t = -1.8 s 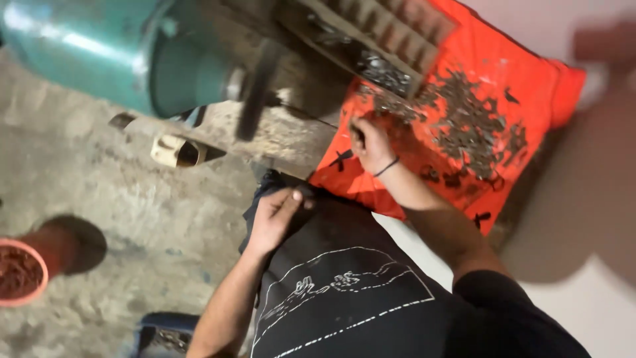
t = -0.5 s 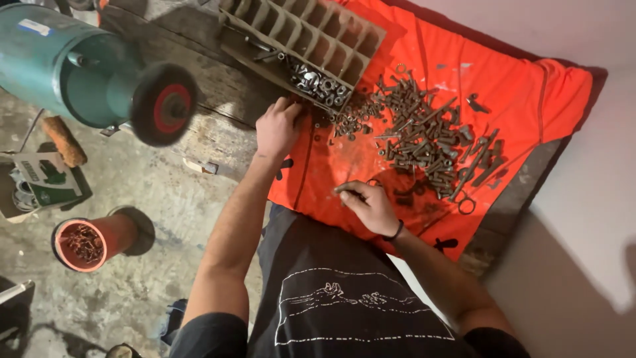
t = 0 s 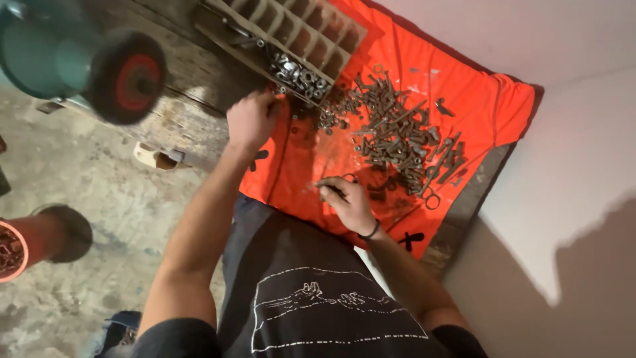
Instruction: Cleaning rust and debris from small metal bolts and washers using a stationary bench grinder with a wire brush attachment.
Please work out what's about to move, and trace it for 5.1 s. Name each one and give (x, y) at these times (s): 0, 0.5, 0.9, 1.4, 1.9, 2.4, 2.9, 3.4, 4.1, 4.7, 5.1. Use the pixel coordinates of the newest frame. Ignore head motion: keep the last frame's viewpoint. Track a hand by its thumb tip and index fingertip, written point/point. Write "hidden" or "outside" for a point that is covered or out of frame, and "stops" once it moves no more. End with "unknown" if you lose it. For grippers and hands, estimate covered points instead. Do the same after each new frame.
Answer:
thin metal bolt: (318, 185) (244, 189) (220, 181) (214, 203) (201, 184) (191, 178) (190, 170) stops
small metal washer: (277, 96) (242, 190) (218, 177) (191, 163) (195, 160) (190, 175) (190, 165) (188, 164) (193, 171) (190, 164) (191, 165)
left hand: (279, 106)/(274, 102) (237, 195)/(238, 196) (216, 192)/(217, 177) (210, 200)/(189, 168) (205, 194)/(192, 162) (187, 182)/(193, 178) (182, 177)/(188, 171) (185, 179)/(179, 168) (184, 180)/(187, 180) (192, 189)/(181, 170) (193, 185)/(187, 164)
right hand: (322, 190)/(318, 187) (249, 186)/(249, 188) (224, 175)/(224, 178) (199, 158)/(202, 164) (199, 157)/(199, 160) (192, 174)/(196, 176) (198, 166)/(198, 169) (198, 159)/(196, 160) (204, 169)/(206, 170) (200, 159)/(201, 165) (195, 159)/(195, 162)

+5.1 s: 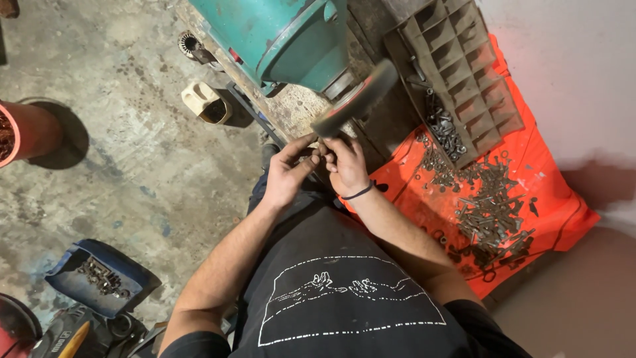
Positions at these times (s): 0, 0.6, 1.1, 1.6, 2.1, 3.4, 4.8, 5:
left hand: (316, 159)/(315, 136) (313, 145)/(317, 143) stops

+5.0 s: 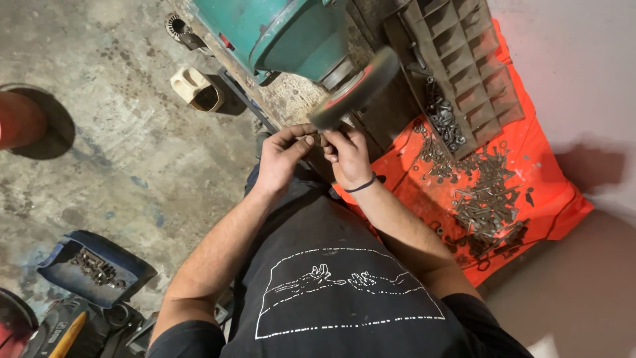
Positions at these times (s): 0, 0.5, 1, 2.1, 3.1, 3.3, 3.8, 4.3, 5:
left hand: (309, 140)/(314, 129) (316, 144)/(320, 143) (312, 143)/(315, 142) (316, 141)/(316, 130) (310, 144)/(312, 132) (308, 141)/(312, 132) (311, 133)/(315, 130) (304, 140)/(301, 143) (312, 136)/(313, 130)
right hand: (328, 128)/(324, 133) (327, 142)/(329, 139) (322, 143)/(326, 137) (326, 131)/(325, 131) (323, 132)/(319, 132) (324, 131)/(320, 134) (324, 131)/(323, 137) (320, 140)/(322, 134) (325, 131)/(323, 134)

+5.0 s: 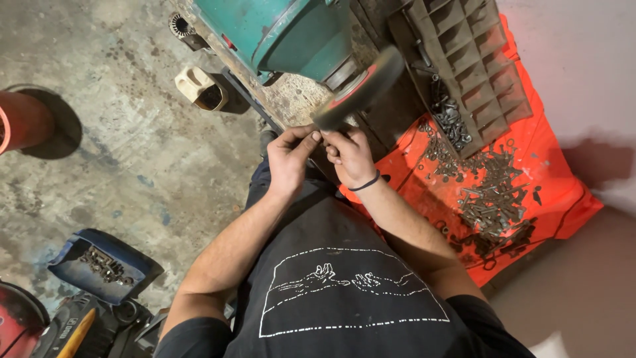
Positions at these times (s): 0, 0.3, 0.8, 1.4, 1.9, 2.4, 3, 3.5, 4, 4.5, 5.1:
small metal washer: (320, 131) (322, 130) (323, 129) (320, 138) (322, 132) (324, 131) (314, 146) (313, 142) (316, 138) (320, 132) (445, 123)
left hand: (315, 136)/(316, 130) (317, 133)/(317, 130) (319, 130)/(320, 130) (312, 141)/(306, 144) (317, 137)/(317, 131) (320, 135)/(320, 132) (307, 151)/(307, 147) (308, 145)/(309, 146) (309, 145)/(307, 148) (315, 134)/(313, 137) (322, 186)/(306, 197)
right hand: (327, 130)/(326, 134) (329, 131)/(327, 130) (330, 131)/(330, 132) (325, 143)/(328, 137) (330, 132)/(327, 133) (331, 133)/(326, 133) (319, 149)/(320, 148) (335, 138)/(334, 142) (322, 143)/(320, 143) (327, 134)/(322, 136) (450, 123)/(454, 125)

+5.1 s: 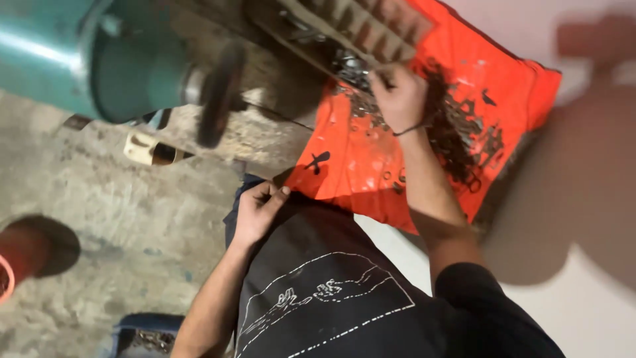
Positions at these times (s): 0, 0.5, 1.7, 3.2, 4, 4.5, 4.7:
flat gray washer: hidden hidden hidden hidden (376, 155) (337, 151) (331, 149)
left hand: (285, 190)/(276, 206) (327, 160)/(324, 150) (364, 124)/(364, 103) (358, 110)/(357, 102) (374, 160)/(366, 161) (327, 155)/(331, 157) (321, 155)/(326, 154)
right hand: (374, 70)/(381, 70) (428, 133)/(427, 148) (377, 134)/(378, 124) (423, 142)/(423, 135) (379, 147)/(377, 150) (347, 147)/(340, 142) (345, 149)/(335, 139)

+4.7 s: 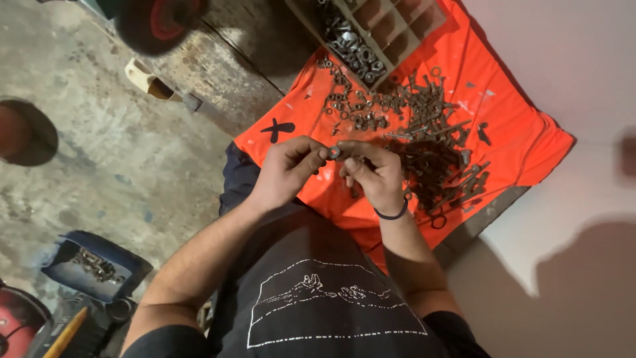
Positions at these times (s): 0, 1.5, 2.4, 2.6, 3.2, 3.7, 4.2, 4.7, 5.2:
small rusty washer: hidden hidden (316, 150) (291, 154) (269, 137) (270, 128) (270, 127) (265, 138) (266, 129)
left hand: (322, 154)/(327, 155) outside/(365, 347) (306, 166)/(305, 150) (285, 160)/(288, 154) (262, 144)/(265, 140) (264, 133)/(266, 130) (264, 132)/(266, 130) (260, 142)/(263, 141) (256, 132)/(263, 132)
right hand: (348, 158)/(341, 144) (359, 114)/(364, 107) (325, 152)/(324, 143) (299, 158)/(297, 140) (275, 140)/(274, 144) (279, 129)/(275, 131) (278, 128)/(273, 130) (271, 140)/(271, 133) (276, 131)/(271, 131)

